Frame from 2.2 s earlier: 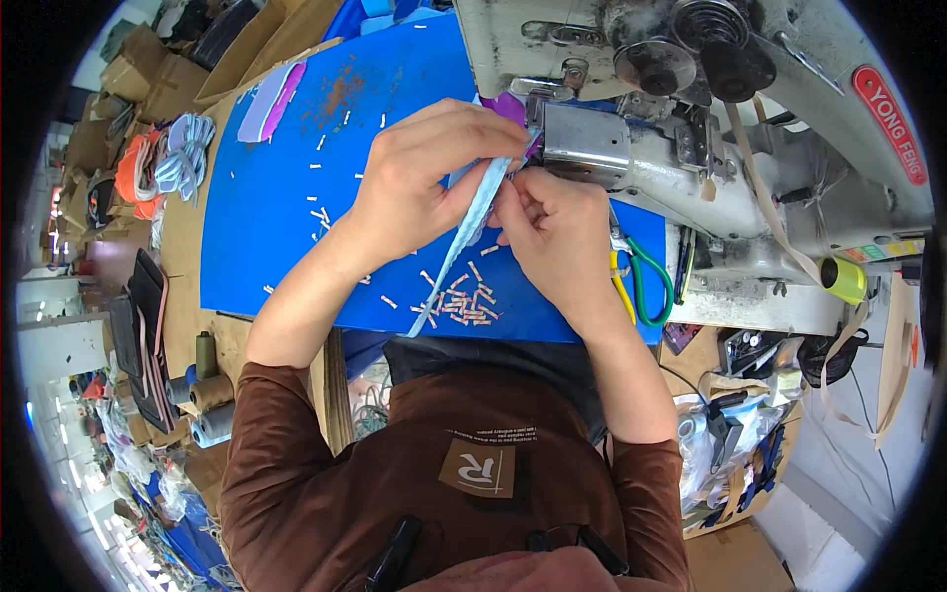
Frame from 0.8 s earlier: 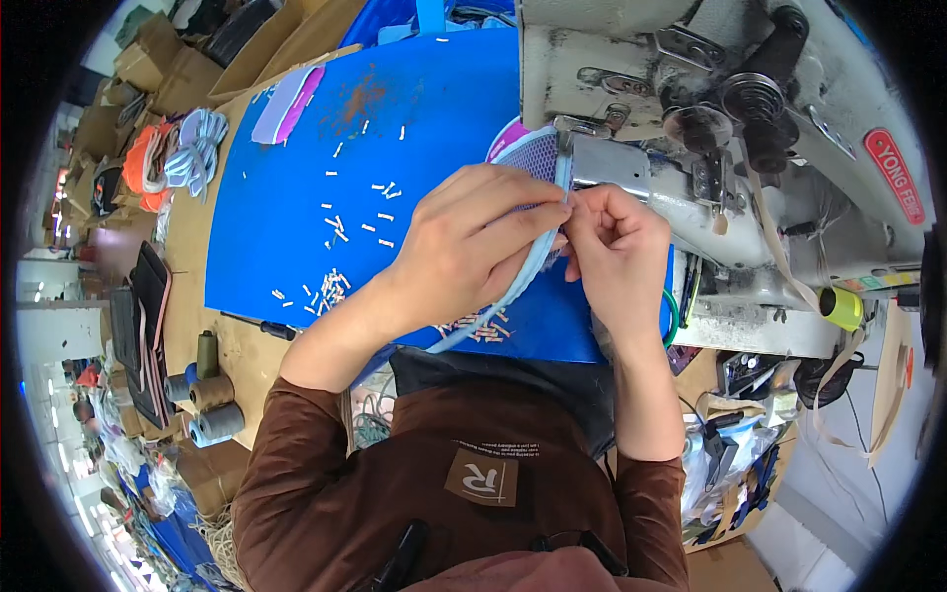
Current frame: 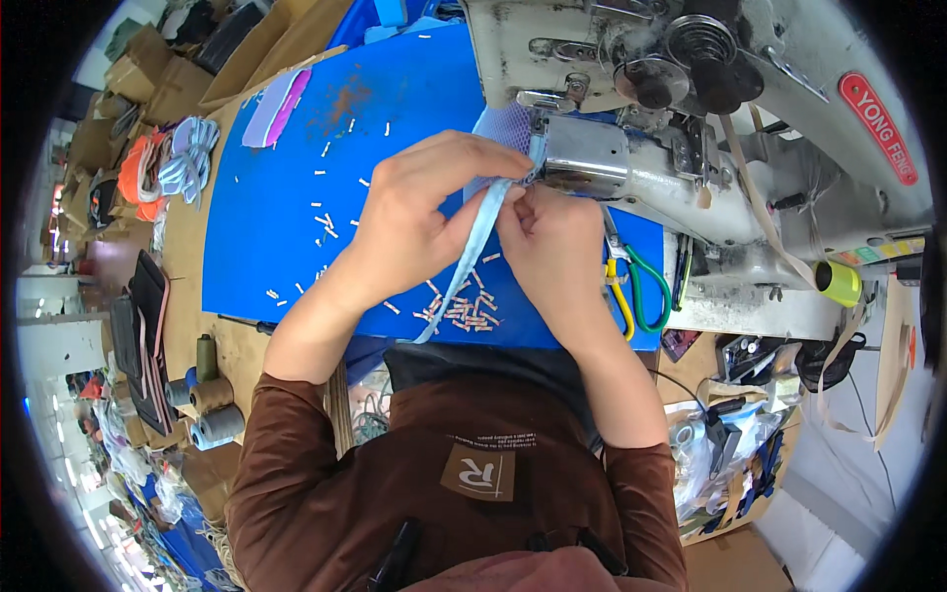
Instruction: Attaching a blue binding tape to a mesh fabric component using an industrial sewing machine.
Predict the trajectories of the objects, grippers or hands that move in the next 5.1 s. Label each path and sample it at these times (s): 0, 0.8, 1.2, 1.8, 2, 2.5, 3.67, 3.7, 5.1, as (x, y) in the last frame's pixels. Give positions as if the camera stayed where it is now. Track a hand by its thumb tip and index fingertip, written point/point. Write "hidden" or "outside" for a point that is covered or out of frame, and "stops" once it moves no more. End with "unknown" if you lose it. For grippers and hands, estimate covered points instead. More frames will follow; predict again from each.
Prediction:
purple mesh fabric panel: (500, 141) (494, 184) (508, 227) (509, 216) (505, 204) (508, 192) (493, 177) (495, 178) (504, 187)
light blue binding tape: (472, 252) (479, 247) (490, 246) (500, 256) (499, 255) (491, 269) (504, 252) (505, 254) (414, 319)
green and yellow handled scissors: (629, 274) (629, 274) (629, 274) (629, 274) (629, 274) (629, 274) (625, 270) (630, 271) (615, 303)
left hand: (507, 191)/(514, 172) (502, 185)/(528, 164) (508, 187)/(528, 168) (513, 205)/(529, 184) (517, 200)/(536, 176) (532, 202)/(523, 195) (536, 199)/(543, 223) (534, 199)/(542, 222) (536, 187)/(533, 212)
right hand: (495, 200)/(513, 210) (513, 193)/(520, 208) (537, 181)/(528, 196) (527, 207)/(542, 229) (529, 200)/(540, 222) (549, 202)/(545, 206) (640, 319)/(653, 267) (644, 319)/(655, 272) (637, 348)/(603, 341)

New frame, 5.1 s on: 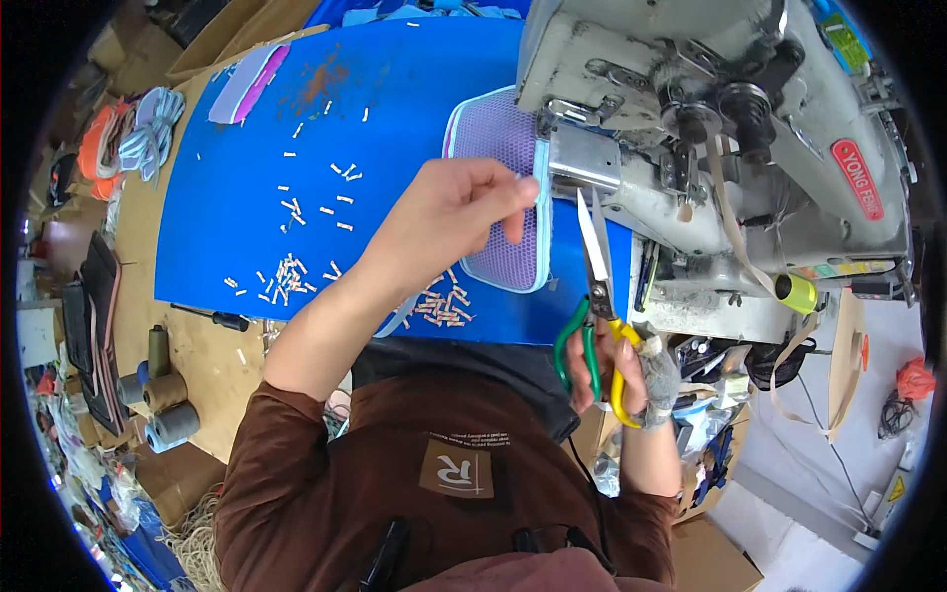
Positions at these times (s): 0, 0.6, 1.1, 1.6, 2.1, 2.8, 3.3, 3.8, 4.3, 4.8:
light blue binding tape: (400, 314) (427, 306) (424, 306) (424, 307) (423, 307) (428, 297) (394, 314) (380, 311) (378, 296) (367, 301)
green and yellow handled scissors: (599, 303) (564, 319) (563, 311) (566, 309) (566, 307) (564, 292) (601, 309) (625, 286) (630, 249) (655, 232)
left hand: (534, 189)/(524, 212) (531, 177)/(537, 207) (532, 179)/(535, 203) (536, 181)/(534, 206) (535, 181)/(532, 206) (533, 184)/(530, 207) (542, 200)/(521, 192) (520, 163)/(507, 152) (526, 151)/(518, 134) (542, 194)/(535, 150)
right hand: (620, 345)/(580, 339) (588, 347)/(540, 358) (594, 338)/(538, 360) (603, 333)/(538, 364) (606, 329)/(537, 362) (627, 295)/(542, 347) (651, 340)/(562, 354) (633, 326)/(631, 299) (633, 300)/(662, 282) (669, 291)/(706, 252)

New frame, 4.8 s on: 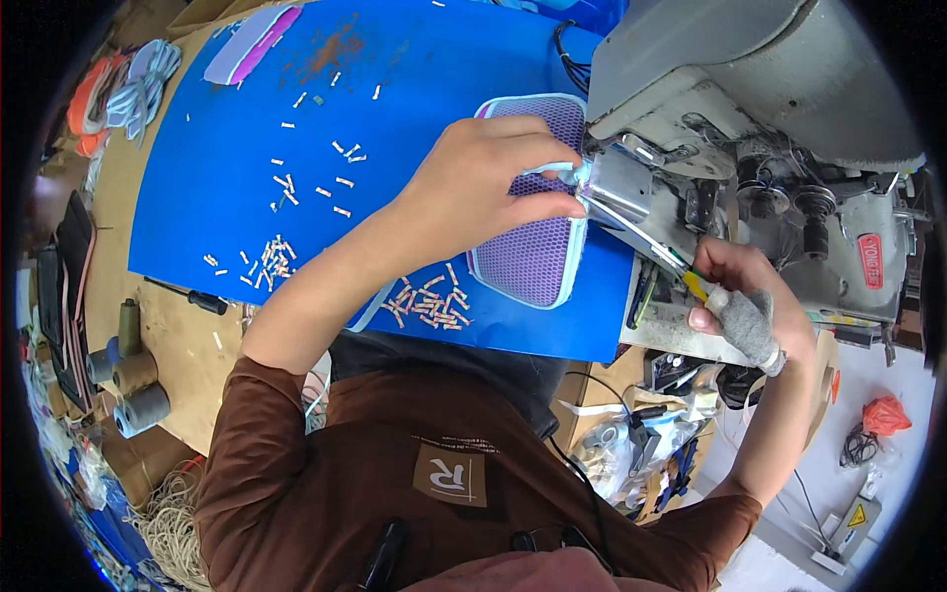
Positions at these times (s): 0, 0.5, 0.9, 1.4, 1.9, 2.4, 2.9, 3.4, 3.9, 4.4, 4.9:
purple mesh fabric panel: (528, 200) (530, 199) (538, 202) (532, 207) (531, 205) (542, 216) (536, 213) stops
light blue binding tape: (374, 303) (375, 309) (377, 299) (397, 302) (409, 300) (400, 304) (406, 301) (407, 330) (417, 305) stops
green and yellow handled scissors: (678, 268) (664, 261) (629, 321) (586, 323) stops
left hand: (574, 213)/(575, 166) (572, 220)/(575, 165) (557, 176)/(551, 144) (546, 181)/(533, 194) (549, 194)/(539, 208) (544, 189)/(577, 169) (558, 197)/(557, 186) (555, 195)/(558, 177) (554, 191)/(546, 161) (556, 191)/(537, 210) (563, 189)/(541, 209)
right hand: (679, 324)/(715, 289) (654, 311)/(701, 290) (628, 363)/(644, 347) (560, 224)/(596, 189) (574, 216)/(588, 200) (570, 242)/(590, 238) (571, 236)/(577, 221) (573, 211)/(569, 220) (568, 209)/(560, 214) stops

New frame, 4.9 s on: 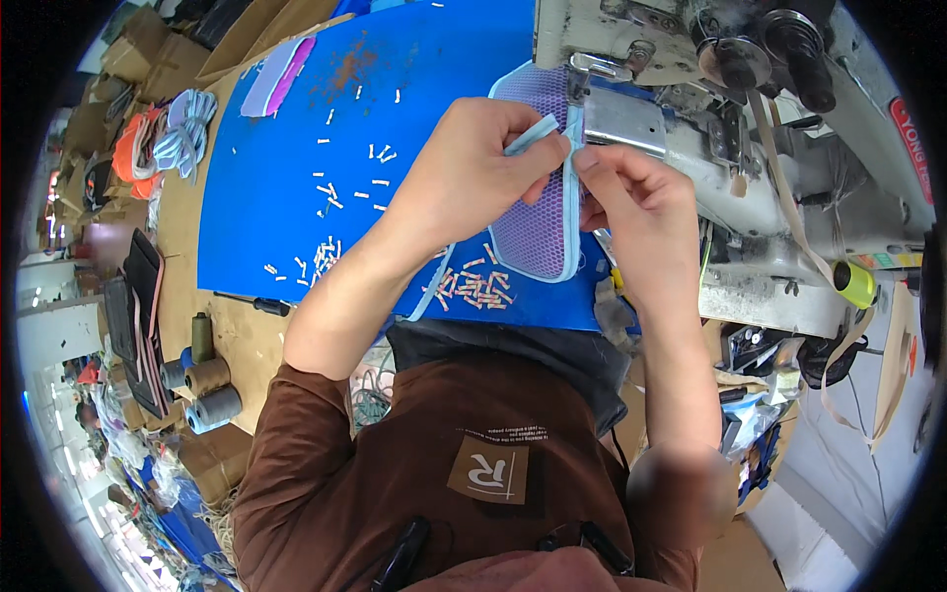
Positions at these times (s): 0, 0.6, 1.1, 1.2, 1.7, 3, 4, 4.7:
purple mesh fabric panel: (536, 178) (531, 173) (533, 174) (533, 175) (538, 174) (537, 150) (560, 117) (522, 140)
light blue binding tape: (438, 275) (420, 302) (436, 267) (436, 265) (427, 278) (406, 278) (394, 303) hidden
green and yellow handled scissors: (616, 284) (616, 284) (616, 284) (616, 284) (616, 284) (616, 284) (616, 261) (599, 265)
left hand: (563, 143)/(549, 169) (559, 152)/(543, 146) (563, 145)/(559, 157) (564, 146)/(556, 160) (557, 163)/(548, 171) (534, 173)/(574, 136) (570, 183)/(548, 126) (472, 189)/(489, 139)
right hand: (579, 161)/(568, 176) (576, 165)/(570, 181) (576, 167)/(573, 181) (578, 169)/(573, 183) (579, 173)/(577, 185) (570, 163)/(558, 189) (631, 305)/(647, 260) (569, 321)/(622, 266)

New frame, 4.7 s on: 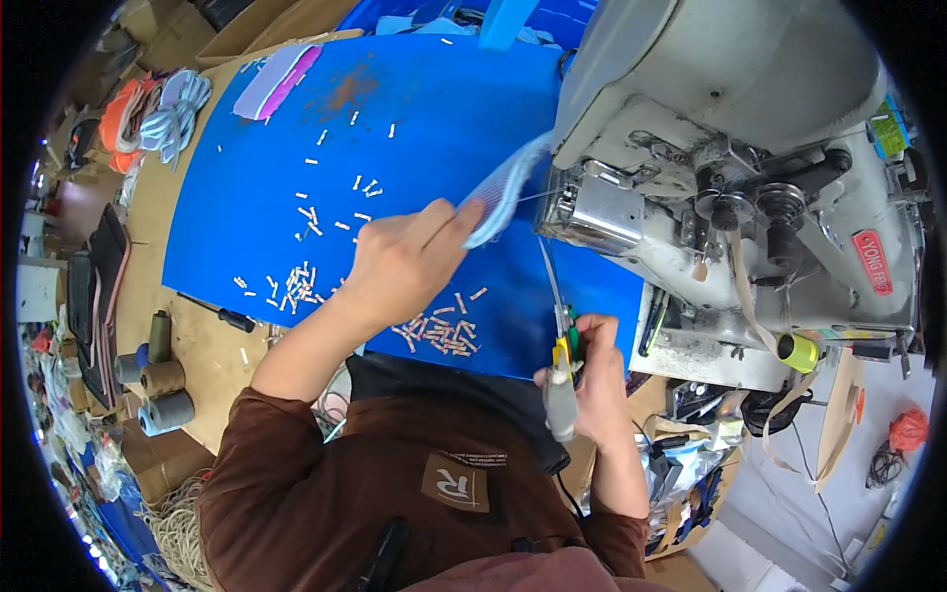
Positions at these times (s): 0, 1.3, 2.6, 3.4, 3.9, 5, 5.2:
purple mesh fabric panel: (500, 192) (166, 202) stops
purple mesh fabric panel: (277, 80) (277, 80) (414, 270) (489, 334) (437, 293) (432, 301) (445, 283)
light blue binding tape: hidden (445, 351) (463, 380) (461, 406) hidden (478, 407) (500, 402)
green and yellow handled scissors: (562, 326) (547, 285) stops
left hand: (457, 245)/(481, 203) (379, 108)/(376, 102) (410, 273)/(413, 253) (433, 373)/(439, 355) (384, 377)/(427, 396) (448, 323)/(454, 307) (481, 283)/(483, 262)
right hand: (528, 372)/(582, 327) (463, 261)/(458, 262) (484, 318)/(495, 311) (504, 378)/(519, 367) (504, 406)/(494, 394) (502, 342)/(513, 332) (514, 322)/(519, 318)

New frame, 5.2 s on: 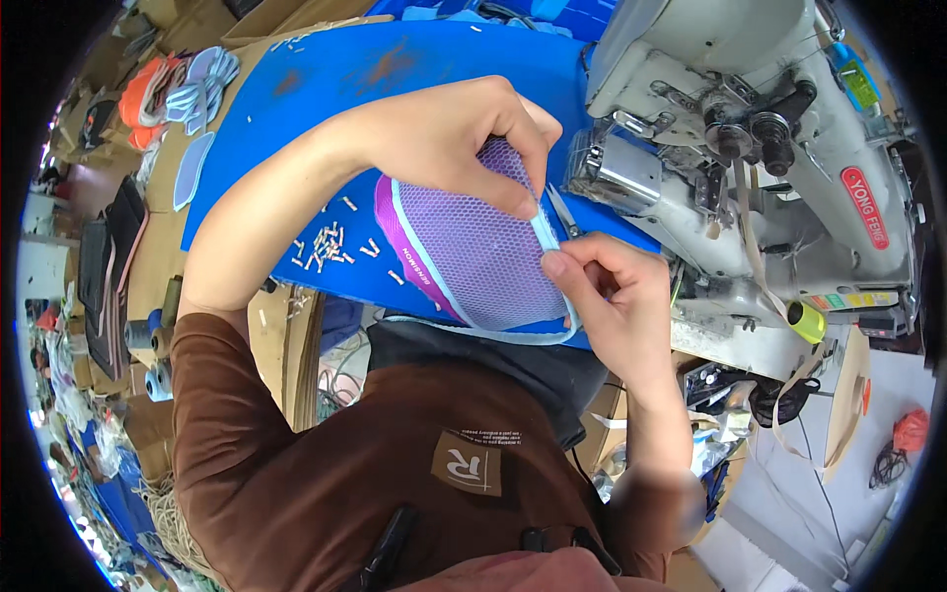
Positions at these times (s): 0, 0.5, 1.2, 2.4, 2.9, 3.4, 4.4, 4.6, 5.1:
purple mesh fabric panel: (473, 244) (519, 185) (536, 174) (550, 142) (549, 141) (541, 149) (561, 171) (560, 163) (563, 155)
light blue binding tape: (533, 337) (561, 285) (551, 283) (527, 250) (521, 233) (500, 226) (528, 251) (531, 250) (532, 243)
left hand: (521, 219)/(522, 200) (588, 118)/(597, 100) (566, 116)/(577, 82) (561, 196)/(586, 181) (564, 193)/(579, 177) (567, 172)/(576, 154) (561, 204)/(575, 188) (558, 210)/(576, 195) (558, 200)/(580, 185)
right hand: (546, 263)/(550, 262) (590, 193)/(578, 199) (579, 181)/(572, 193) (563, 203)/(566, 213) (554, 195)/(558, 206) (540, 181)/(537, 190) (577, 191)/(577, 196) (572, 192)/(575, 194) (570, 203)/(573, 207)

